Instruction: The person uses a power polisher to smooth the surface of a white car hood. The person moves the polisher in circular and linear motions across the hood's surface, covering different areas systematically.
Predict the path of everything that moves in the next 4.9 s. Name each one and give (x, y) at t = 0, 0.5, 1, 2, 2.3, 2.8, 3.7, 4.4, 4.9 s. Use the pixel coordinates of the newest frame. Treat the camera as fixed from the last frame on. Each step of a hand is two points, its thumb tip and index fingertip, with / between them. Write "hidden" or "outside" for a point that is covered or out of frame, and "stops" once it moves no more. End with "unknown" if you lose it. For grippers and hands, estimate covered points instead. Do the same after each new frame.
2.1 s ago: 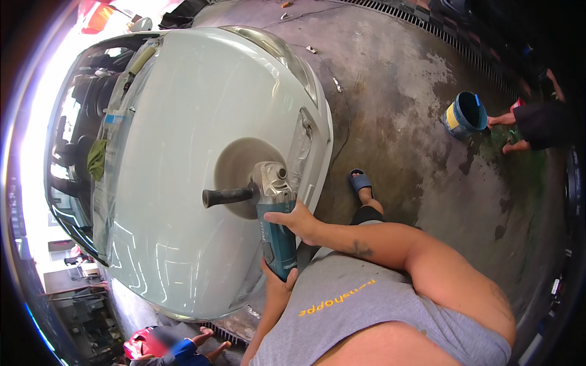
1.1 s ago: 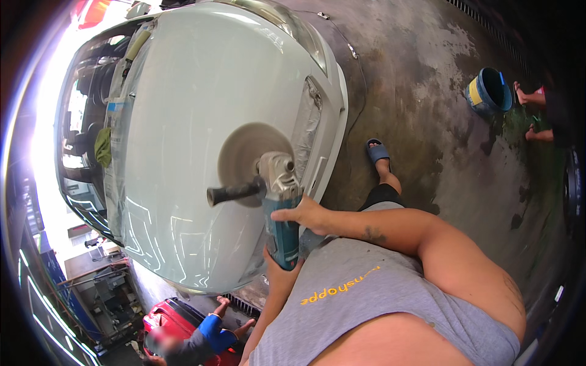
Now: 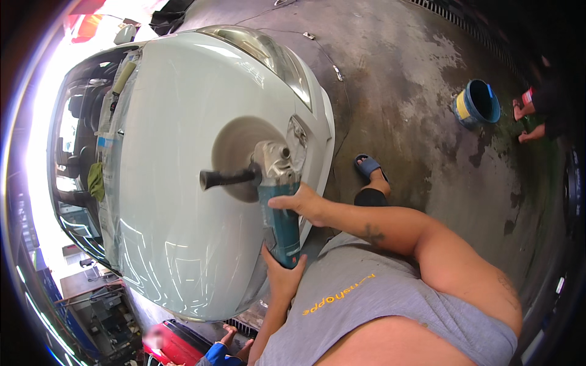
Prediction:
teal rotary power polisher: (277, 188) (300, 139) (282, 113) (232, 49) (242, 56) (273, 77) (242, 59) (193, 34) (262, 72)
left hand: (303, 255)/(262, 239) (335, 210)/(287, 201) (334, 181)/(281, 180) (296, 76)/(252, 97) (315, 90)/(269, 115) (347, 116)/(295, 137) (316, 70)/(274, 95) (252, 31)/(220, 63) (336, 103)/(287, 123)
right hand: (270, 204)/(268, 191) (300, 141)/(294, 144) (279, 110)/(275, 110) (219, 46)/(222, 57) (234, 51)/(231, 62) (270, 75)/(267, 80) (234, 43)/(227, 56) (181, 30)/(187, 43) (258, 71)/(257, 77)

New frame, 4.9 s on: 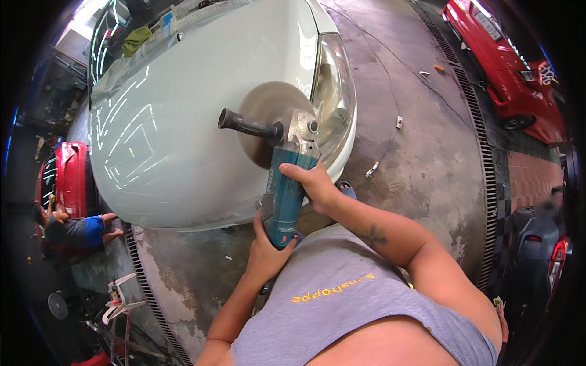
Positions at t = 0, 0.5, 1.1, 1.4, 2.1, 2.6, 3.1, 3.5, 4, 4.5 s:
teal rotary power polisher: (291, 160) (296, 171) (317, 39) (308, 59) (279, 189) (285, 164) (303, 162) (320, 76) outside (313, 22)
left hand: (294, 240)/(256, 210) (289, 251)/(256, 216) (350, 110)/(298, 90) (345, 134)/(293, 118) (287, 263)/(256, 236) (296, 249)/(264, 216) (310, 240)/(273, 211) (348, 157)/(296, 134) (354, 53)/(303, 42) (349, 84)/(300, 65)
right hand: (282, 166)/(286, 156) (290, 180)/(289, 174) (319, 33)/(310, 42) (304, 54)/(298, 59) (268, 206)/(271, 190) (280, 177)/(282, 169) (300, 169)/(299, 165) (323, 75)/(314, 79) outside/(309, 8) (313, 12)/(306, 19)

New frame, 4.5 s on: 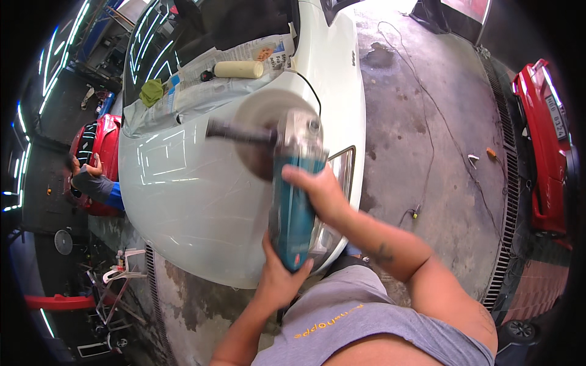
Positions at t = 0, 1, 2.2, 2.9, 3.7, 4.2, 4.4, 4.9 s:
teal rotary power polisher: (297, 167) (292, 133) (255, 295) (226, 297) (210, 293) (202, 289) (182, 278) (198, 290)
left hand: (306, 262)/(263, 230) (309, 230)/(269, 196) (247, 333)/(230, 308) (212, 325)/(205, 297) (194, 310)/(191, 286) (185, 304)/(182, 278) (168, 291)/(165, 266) (178, 296)/(178, 274)
right hand: (285, 173)/(288, 161) (279, 124)/(286, 126) (247, 305)/(254, 293) (214, 301)/(223, 293) (197, 296)/(208, 290) (189, 292)/(200, 286) (166, 283)/(178, 276) (189, 293)/(195, 285)

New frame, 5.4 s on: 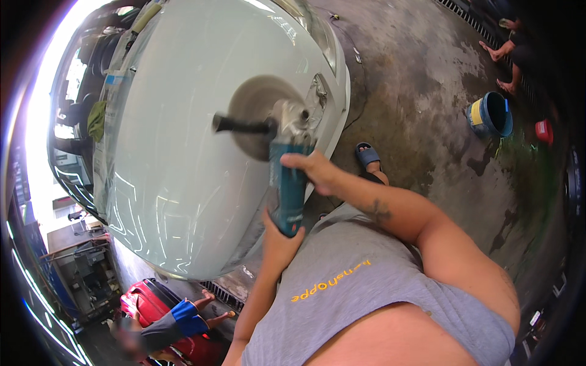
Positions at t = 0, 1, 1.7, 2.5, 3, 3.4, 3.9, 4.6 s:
teal rotary power polisher: (289, 150) (328, 73) (305, 80) (234, 165) (280, 71) (260, 38) (216, 134) (237, 1)
left hand: (300, 229)/(262, 206) (345, 156)/(298, 127) (342, 161)/(294, 149) (281, 235)/(248, 219) (350, 145)/(293, 137) (290, 84)/(279, 95) (214, 146)/(234, 117) outside
right hand: (283, 159)/(279, 154) (327, 67)/(319, 75) (305, 78)/(302, 81) (215, 187)/(231, 160) (306, 136)/(305, 112) (306, 78)/(303, 61) (275, 154)/(259, 111) (300, 28)/(304, 26)

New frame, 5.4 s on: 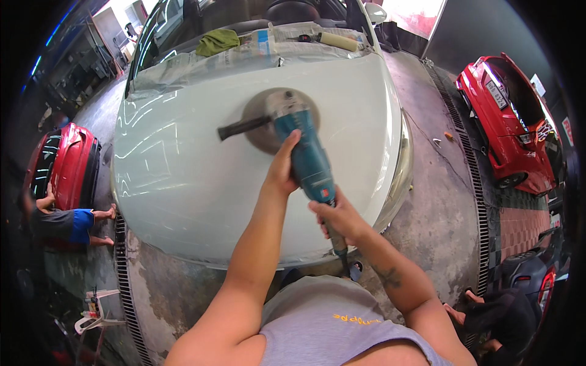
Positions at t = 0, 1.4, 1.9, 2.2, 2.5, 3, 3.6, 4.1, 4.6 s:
teal rotary power polisher: (295, 128) (392, 98) (389, 158) (378, 206) (352, 243) (371, 214) (378, 138) (355, 146) (380, 107)
left hand: (293, 131)/(311, 137) (399, 95)/(407, 105) (402, 165)/(403, 169) (388, 223)/(389, 217) (362, 266)/(363, 254) (382, 234)/(383, 222) (381, 143)/(387, 144) (348, 157)/(357, 145) (381, 111)/(386, 111)
right hand: (309, 205)/(318, 192) (424, 143)/(415, 164) (414, 219)/(404, 228) (370, 275)/(379, 263) (348, 299)/(356, 282) (370, 280)/(376, 266) (411, 205)/(407, 171) (408, 172)/(390, 165) (432, 129)/(416, 131)

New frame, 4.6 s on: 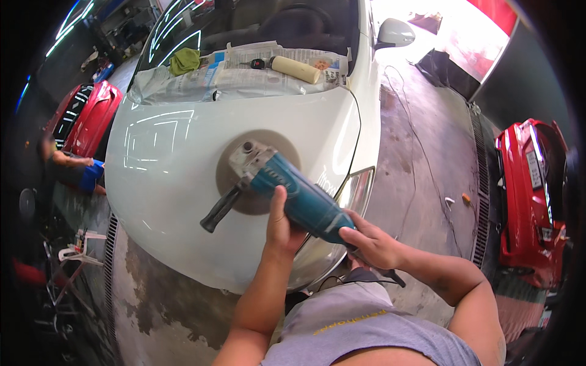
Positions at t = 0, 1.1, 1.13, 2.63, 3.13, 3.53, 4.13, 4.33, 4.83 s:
teal rotary power polisher: (277, 178) (359, 120) (357, 122) (275, 117) (325, 124) (360, 122) (341, 153) (332, 160) (315, 127)
left hand: (271, 186)/(302, 180) (352, 119)/(379, 129) (347, 122)/(376, 131) (257, 120)/(291, 126) (316, 126)/(339, 132) (347, 123)/(373, 134) (336, 158)/(361, 163) (329, 165)/(356, 168) (314, 129)/(335, 135)
right hand: (343, 231)/(339, 218) (429, 183)/(415, 159) (427, 186)/(412, 161) (326, 185)/(323, 155) (385, 199)/(378, 164) (414, 203)/(406, 175) (405, 234)/(398, 194) (408, 232)/(395, 196) (371, 179)/(358, 172)

